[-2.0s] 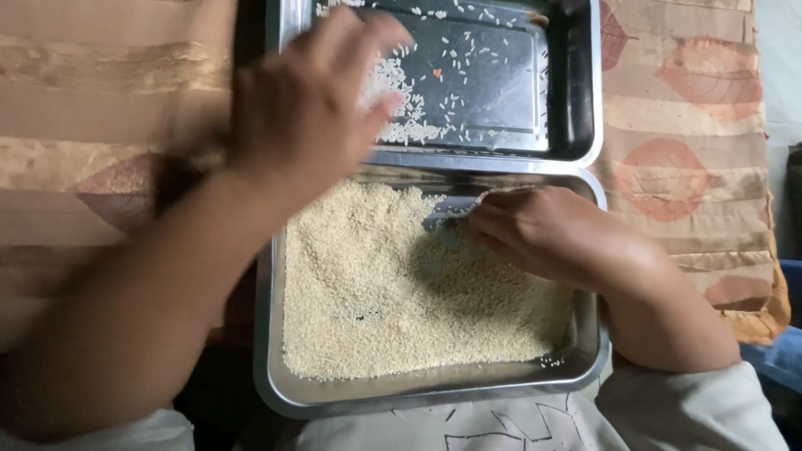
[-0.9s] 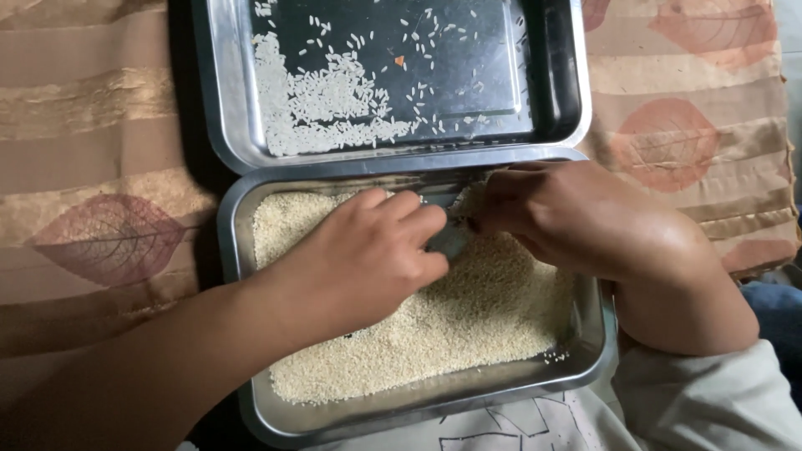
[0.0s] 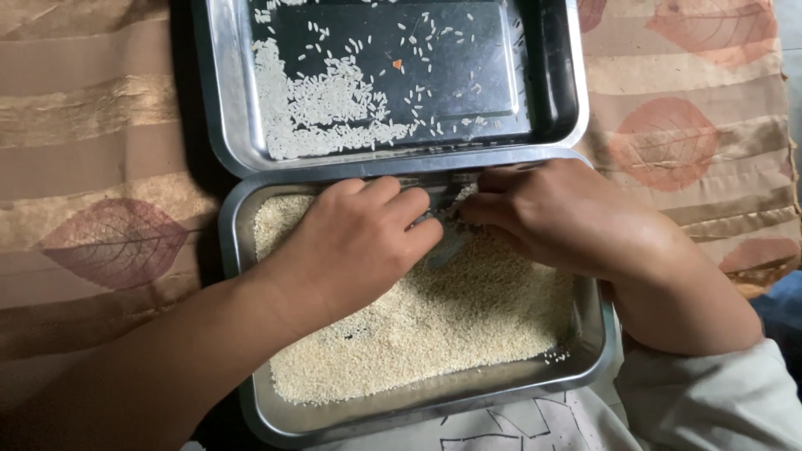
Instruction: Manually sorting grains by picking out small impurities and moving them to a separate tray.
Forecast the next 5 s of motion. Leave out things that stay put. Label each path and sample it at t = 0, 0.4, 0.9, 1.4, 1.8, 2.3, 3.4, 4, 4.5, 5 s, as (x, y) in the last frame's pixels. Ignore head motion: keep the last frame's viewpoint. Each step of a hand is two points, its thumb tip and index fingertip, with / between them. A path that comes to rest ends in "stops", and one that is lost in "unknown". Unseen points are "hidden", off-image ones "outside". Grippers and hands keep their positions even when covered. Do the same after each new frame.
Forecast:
left hand: (397, 226)/(403, 246) (408, 239)/(409, 246) (392, 223)/(403, 245) (391, 219)/(395, 246) (393, 220)/(394, 246) (400, 224)/(400, 242) (406, 238)/(402, 230) (397, 217)/(405, 232) (363, 136)/(382, 137) (409, 197)/(428, 190)
right hand: (491, 212)/(466, 214) (465, 219)/(457, 213) (458, 219)/(459, 211) (450, 210)/(472, 211) (460, 220)/(459, 215) (454, 224)/(469, 223) (508, 114)/(494, 119) (506, 117)/(491, 122) (475, 247)/(454, 246) (475, 231)/(439, 238)

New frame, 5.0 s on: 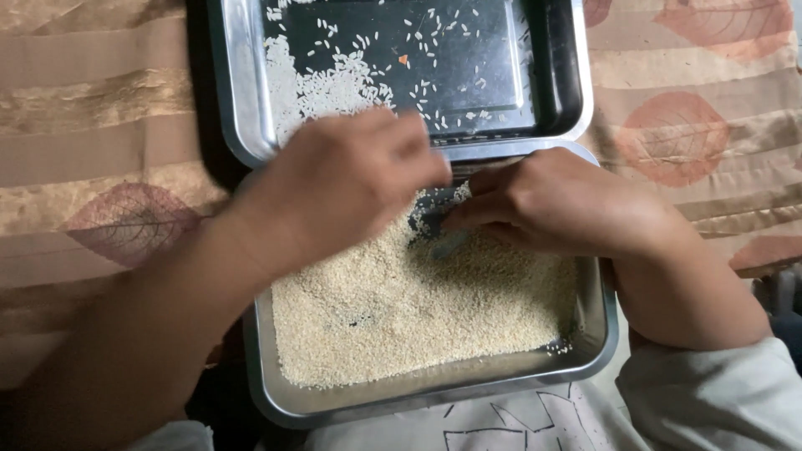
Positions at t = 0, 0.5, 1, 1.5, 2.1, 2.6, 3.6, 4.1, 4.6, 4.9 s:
left hand: (411, 186)/(430, 180) (423, 232)/(416, 228) (425, 233)/(409, 222) (416, 226)/(408, 221) (408, 207)/(407, 221) (409, 209)/(412, 226) (452, 225)/(435, 232) (426, 204)/(455, 209) (469, 217)/(455, 211) (408, 232)/(420, 242)
right hand: (476, 222)/(441, 228) (480, 219)/(447, 222) (488, 215)/(459, 225) (480, 213)/(455, 221) (480, 217)/(446, 229) (470, 227)/(471, 224) (467, 216)/(470, 212) (459, 210)/(457, 188) (491, 119)/(501, 128) (490, 145)/(481, 145)

